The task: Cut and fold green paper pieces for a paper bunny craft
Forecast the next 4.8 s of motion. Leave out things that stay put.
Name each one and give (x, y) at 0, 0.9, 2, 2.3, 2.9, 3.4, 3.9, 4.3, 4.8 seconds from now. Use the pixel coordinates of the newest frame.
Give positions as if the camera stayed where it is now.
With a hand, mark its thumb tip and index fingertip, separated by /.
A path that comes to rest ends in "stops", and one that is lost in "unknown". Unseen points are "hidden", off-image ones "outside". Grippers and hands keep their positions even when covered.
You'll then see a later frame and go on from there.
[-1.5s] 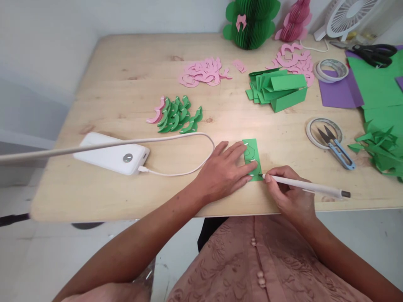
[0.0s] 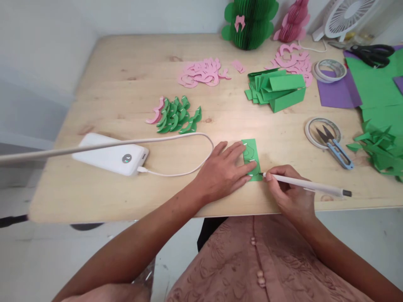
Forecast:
white pen: (306, 184) (305, 185) (302, 187) (301, 188) (303, 198) (292, 203) (291, 203) (310, 192) (298, 199)
right hand: (267, 175)/(268, 178) (267, 176)/(267, 179) (266, 178)/(266, 181) (264, 178)/(265, 182) (268, 180)/(264, 170) (265, 183)/(258, 170) (264, 183)/(259, 171) (269, 179)/(266, 175) (264, 183)/(259, 175)

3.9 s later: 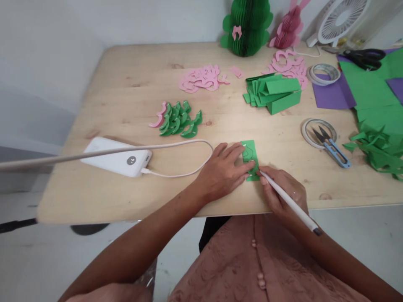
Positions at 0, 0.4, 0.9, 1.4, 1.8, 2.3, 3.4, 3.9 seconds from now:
white pen: (289, 200) (307, 189) (295, 196) (288, 200) (287, 200) (298, 194) (288, 190) (289, 191)
right hand: (263, 182)/(257, 170) (268, 178)/(264, 174) (263, 182)/(258, 174) (260, 183)/(255, 174) (261, 185)/(256, 175) (262, 183)/(259, 176) (257, 182)/(256, 182) (257, 182)/(256, 182)

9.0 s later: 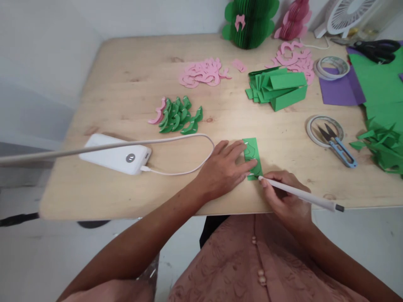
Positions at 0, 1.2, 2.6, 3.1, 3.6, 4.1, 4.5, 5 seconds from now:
white pen: (300, 193) (294, 194) (298, 193) (300, 193) (302, 192) (298, 194) (294, 194) (291, 195)

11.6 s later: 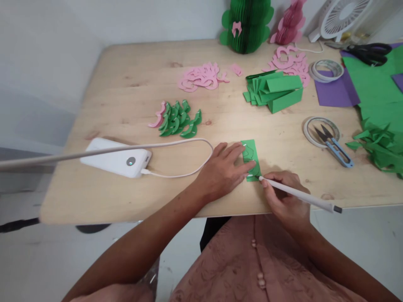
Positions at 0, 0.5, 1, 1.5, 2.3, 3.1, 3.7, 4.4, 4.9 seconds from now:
white pen: (299, 194) (296, 194) (299, 193) (301, 192) (302, 191) (301, 190) (294, 203) (285, 204) (284, 206)
right hand: (266, 181)/(265, 182) (263, 182)/(263, 183) (265, 181)/(265, 182) (268, 180)/(267, 181) (268, 178)/(267, 178) (269, 177)/(268, 178) (269, 181)/(264, 169) (266, 182)/(258, 172) (267, 183)/(259, 173)

